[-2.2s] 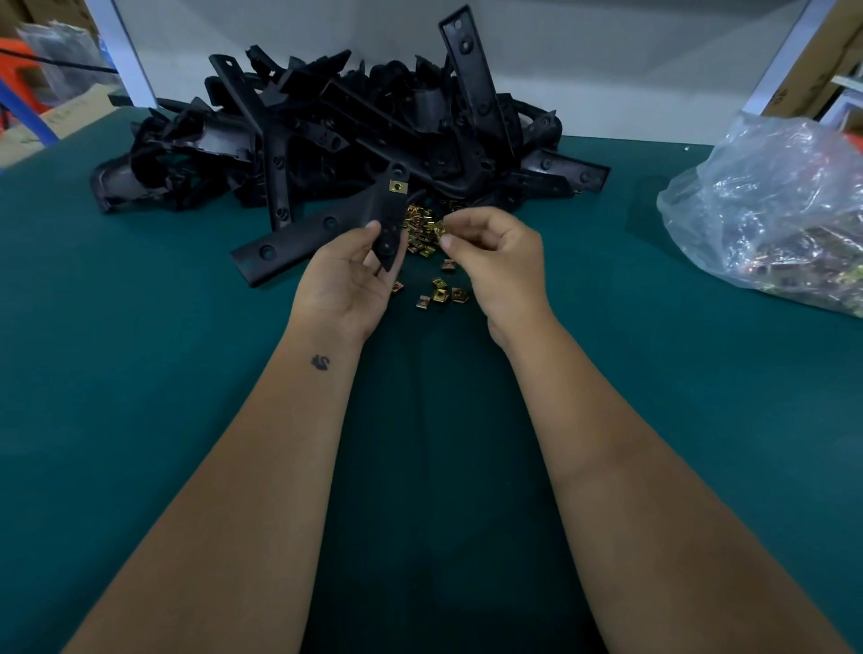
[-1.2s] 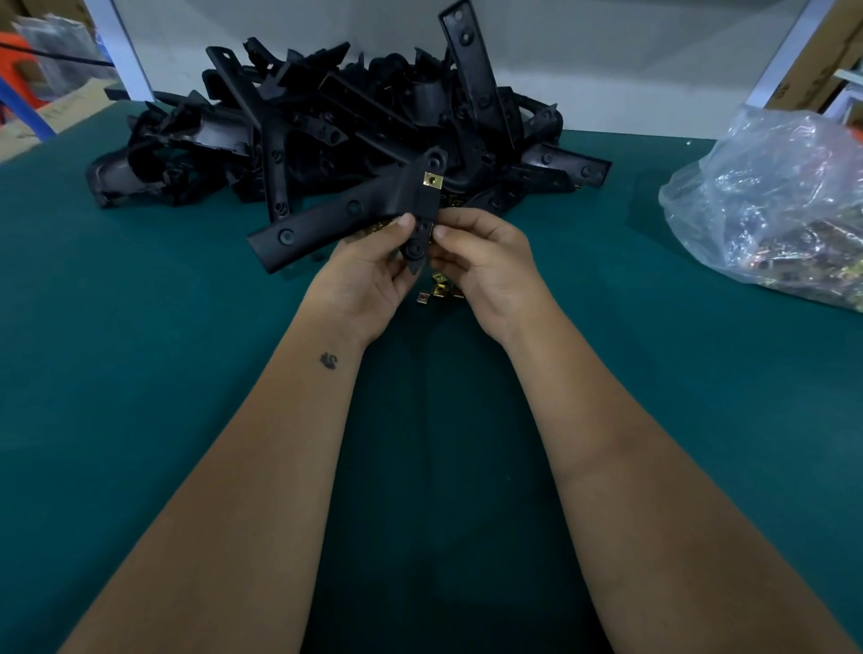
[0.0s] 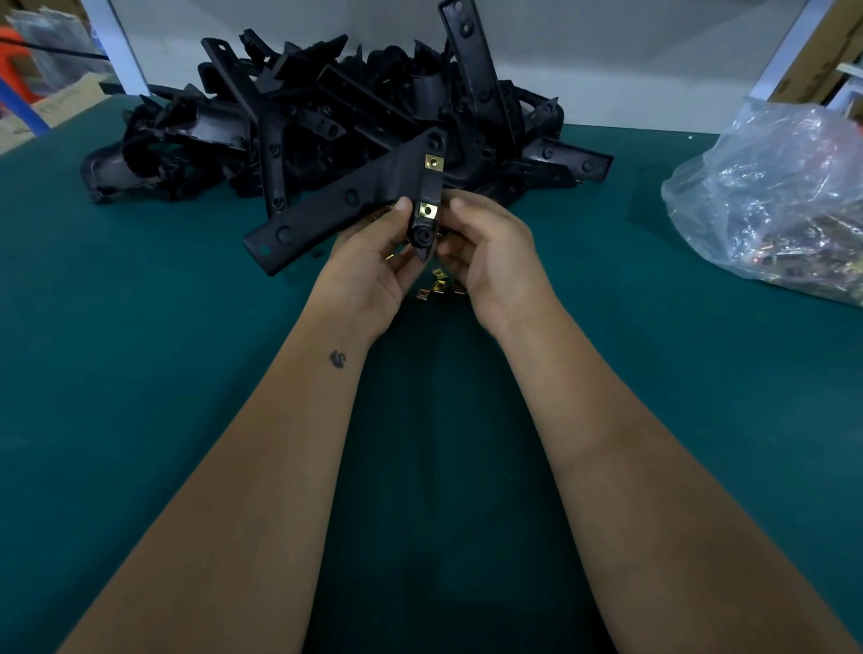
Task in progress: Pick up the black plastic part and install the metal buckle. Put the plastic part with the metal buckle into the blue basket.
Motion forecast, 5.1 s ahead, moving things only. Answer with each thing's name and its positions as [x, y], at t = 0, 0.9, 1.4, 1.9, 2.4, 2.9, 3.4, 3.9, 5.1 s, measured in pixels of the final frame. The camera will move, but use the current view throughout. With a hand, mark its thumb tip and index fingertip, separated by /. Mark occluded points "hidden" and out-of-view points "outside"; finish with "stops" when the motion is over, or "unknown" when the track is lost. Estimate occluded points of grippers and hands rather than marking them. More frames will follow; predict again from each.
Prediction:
black angled plastic part: [371, 190] [449, 188] [517, 205] outside outside hidden hidden hidden hidden
black angled plastic part: [483, 88] [483, 88] [483, 88] [483, 88] [483, 88] [483, 88] [483, 88] [483, 88] [496, 110]
small brass buckle: [427, 210] [482, 220] [722, 275] outside hidden hidden hidden hidden hidden
left hand: [410, 204]/[419, 202] [398, 234]/[412, 217] [459, 240]/[460, 249] outside outside outside [578, 265]/[617, 265] [404, 253]/[427, 248] [410, 224]/[440, 218]
right hand: [446, 209]/[436, 198] [463, 220]/[475, 254] [538, 253]/[539, 260] outside outside outside [603, 255]/[586, 263] [452, 232]/[458, 192] [518, 222]/[520, 202]

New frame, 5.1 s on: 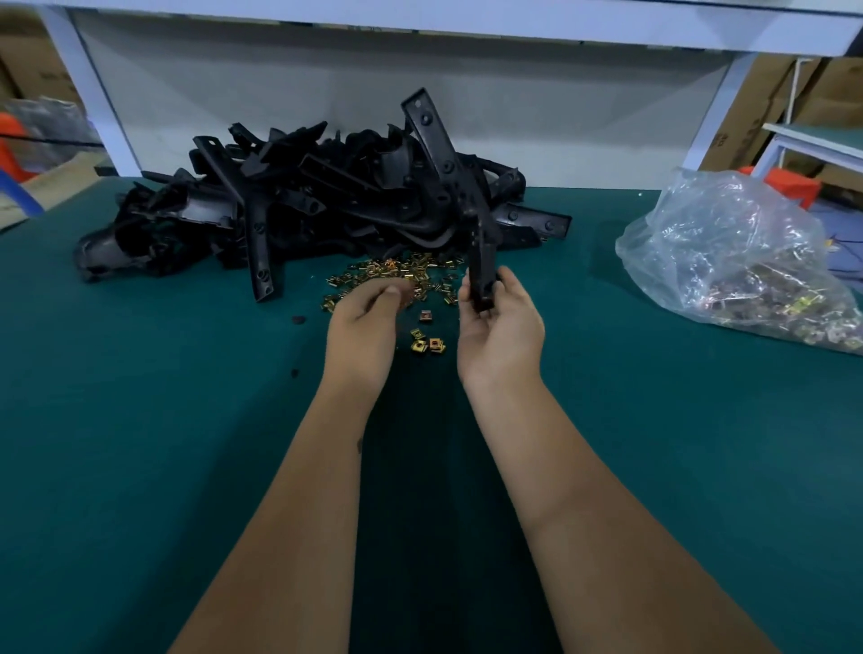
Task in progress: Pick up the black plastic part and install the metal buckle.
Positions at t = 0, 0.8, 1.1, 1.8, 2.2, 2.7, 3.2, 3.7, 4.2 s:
black angled plastic part: [461, 186] [291, 276] [330, 275] [354, 267] [356, 269] [362, 268] stops
left hand: [388, 290]/[415, 285] [331, 278]/[324, 267] [370, 283]/[364, 274] [390, 290]/[386, 273] [390, 295]/[390, 278] [392, 301]/[392, 278] [401, 285]/[396, 274] [410, 270]/[397, 268] [410, 271]/[397, 269]
right hand: [487, 284]/[488, 266] [407, 322]/[418, 327] [416, 326]/[413, 325] [438, 286]/[435, 277] [437, 285]/[439, 274] [435, 281]/[435, 277] [435, 282]/[437, 284] [429, 281]/[428, 281] [430, 280]/[426, 283]

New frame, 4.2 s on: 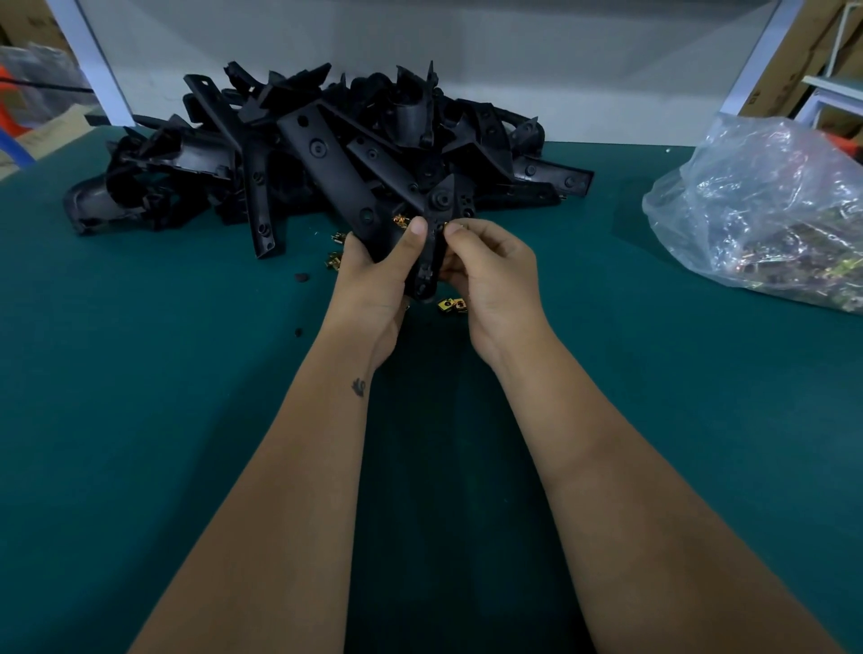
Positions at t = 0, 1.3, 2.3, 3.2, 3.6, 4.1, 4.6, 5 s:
black angled plastic part: [369, 220] [367, 221] [327, 228] [340, 224] [352, 220] [357, 216] stops
small brass buckle: [444, 227] [432, 222] [389, 205] [395, 186] [412, 193] [423, 197] stops
left hand: [422, 224]/[406, 223] [418, 221]/[411, 220] [378, 223]/[369, 223] [409, 242]/[389, 221] [415, 251]/[396, 223] stops
right hand: [443, 234]/[439, 236] [433, 230]/[422, 233] [435, 258]/[421, 240] [441, 246]/[437, 232] [437, 244]/[429, 229] [438, 246]/[435, 232] [431, 246]/[431, 233] [431, 246]/[438, 218]

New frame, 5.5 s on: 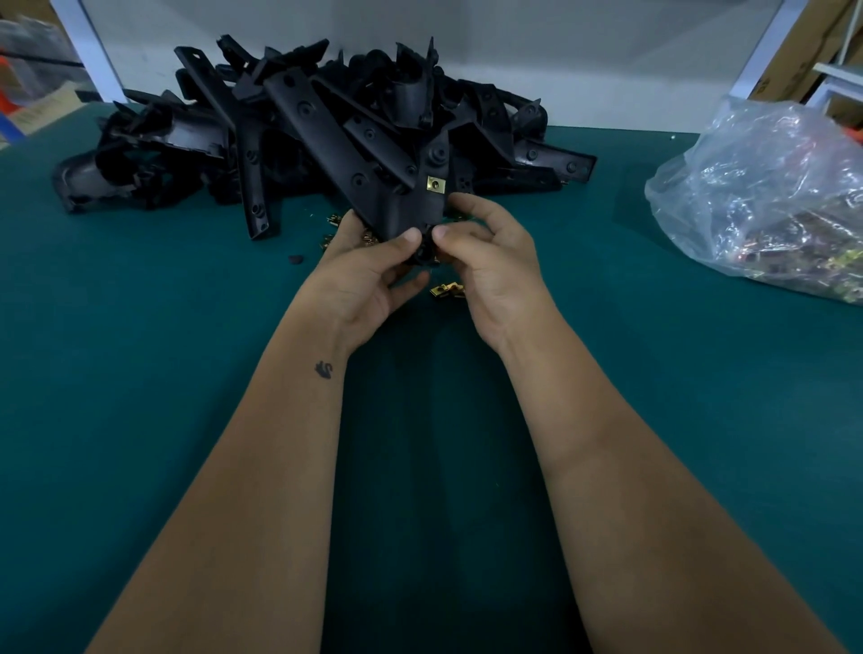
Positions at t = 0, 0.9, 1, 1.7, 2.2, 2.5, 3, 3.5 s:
black angled plastic part: [367, 189] [363, 190] [362, 194] [372, 204] [349, 190] [355, 186] [349, 194] [375, 188]
small brass buckle: [436, 185] [431, 176] [430, 181] [440, 199] [416, 161] [427, 164] [422, 167] [455, 171]
left hand: [421, 232]/[409, 198] [422, 231]/[413, 194] [419, 235]/[414, 202] [420, 248]/[420, 212] [406, 216]/[404, 196] [413, 233]/[413, 186] [414, 234]/[409, 186] [410, 209]/[418, 204]
right hand: [428, 237]/[441, 206] [431, 233]/[446, 219] [427, 237]/[442, 220] [422, 248]/[433, 226] [439, 204]/[438, 201] [409, 215]/[417, 226] [412, 214]/[422, 241] [439, 213]/[437, 243]

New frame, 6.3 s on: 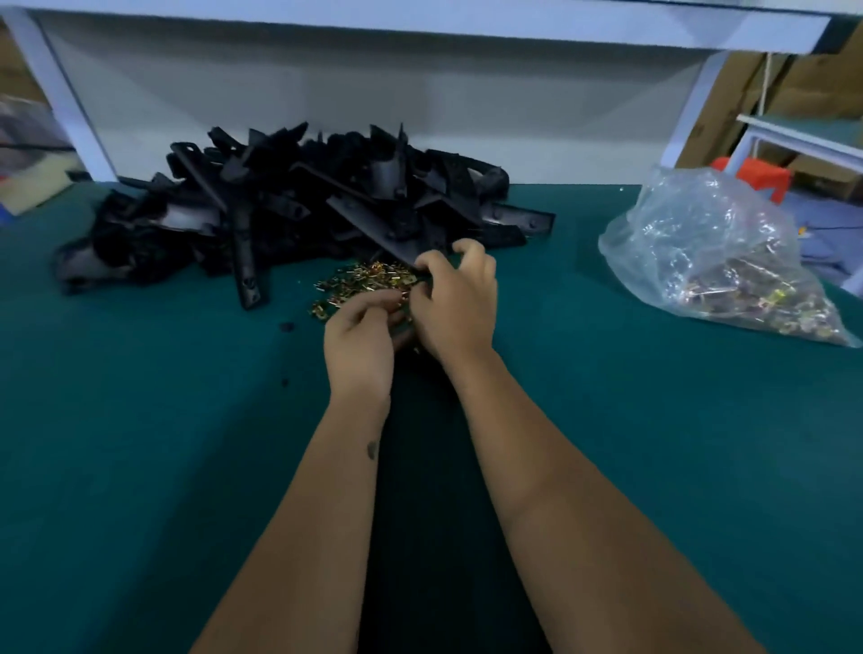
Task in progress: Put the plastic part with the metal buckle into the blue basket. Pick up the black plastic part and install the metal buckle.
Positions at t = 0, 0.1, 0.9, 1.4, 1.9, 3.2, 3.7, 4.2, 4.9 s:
black angled plastic part: [384, 239] [384, 239] [440, 264] [306, 267] [191, 254] [196, 259] [180, 266] [203, 257] [292, 251]
heap of brass buckles: [364, 283] [364, 283] [364, 283] [364, 283] [364, 283] [353, 302] [346, 313] [410, 307] [409, 331]
left hand: [379, 312]/[404, 298] [383, 308]/[408, 297] [403, 299]/[418, 293] [346, 292]/[345, 277] [255, 288]/[235, 276] [244, 277]/[251, 277] [225, 283]/[238, 297] [248, 277]/[262, 275] [323, 280]/[328, 268]
right hand: [423, 284]/[422, 263] [419, 281]/[419, 256] [507, 283]/[536, 284] [380, 286]/[381, 254] [452, 264]/[453, 274] [339, 275]/[339, 252] [314, 271]/[319, 257] [310, 308]/[327, 274] [449, 306]/[434, 308]

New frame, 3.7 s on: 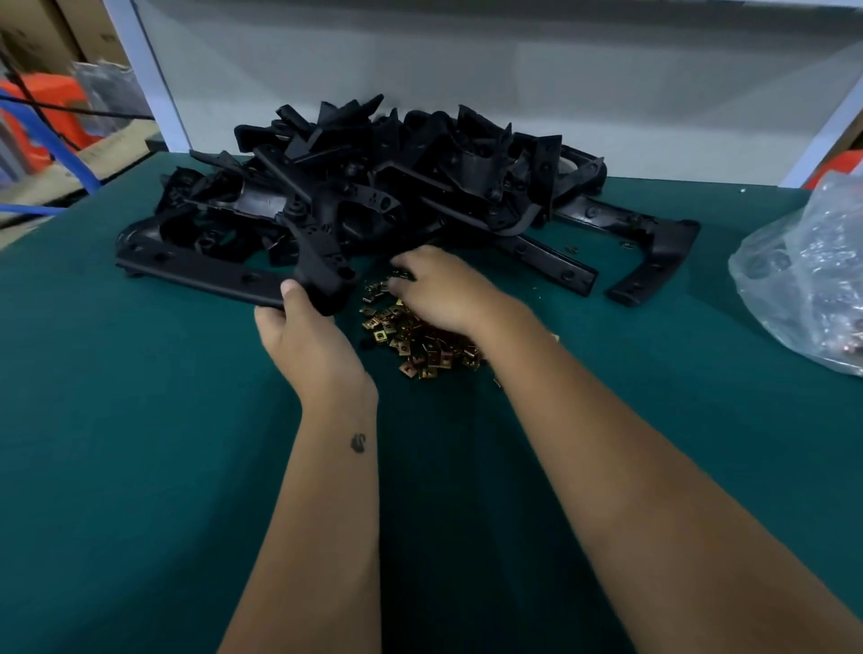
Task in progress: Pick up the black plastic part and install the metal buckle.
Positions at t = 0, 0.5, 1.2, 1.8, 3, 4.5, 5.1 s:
black angled plastic part: [245, 281] [273, 271] [368, 266] [389, 268] [438, 280] stops
heap of brass buckles: [425, 340] [503, 341] [531, 409] stops
left hand: [291, 287]/[304, 305] [316, 282]/[330, 278] [396, 289]/[403, 276] [420, 295]/[434, 289] [483, 285]/[489, 278] [494, 293]/[483, 288] [500, 299]/[481, 290]
right hand: [385, 275]/[391, 256] [377, 316]/[397, 275] [541, 333]/[521, 333] [483, 342]/[494, 331] [521, 300]/[529, 275] [515, 303]/[526, 288] [518, 302]/[527, 292]

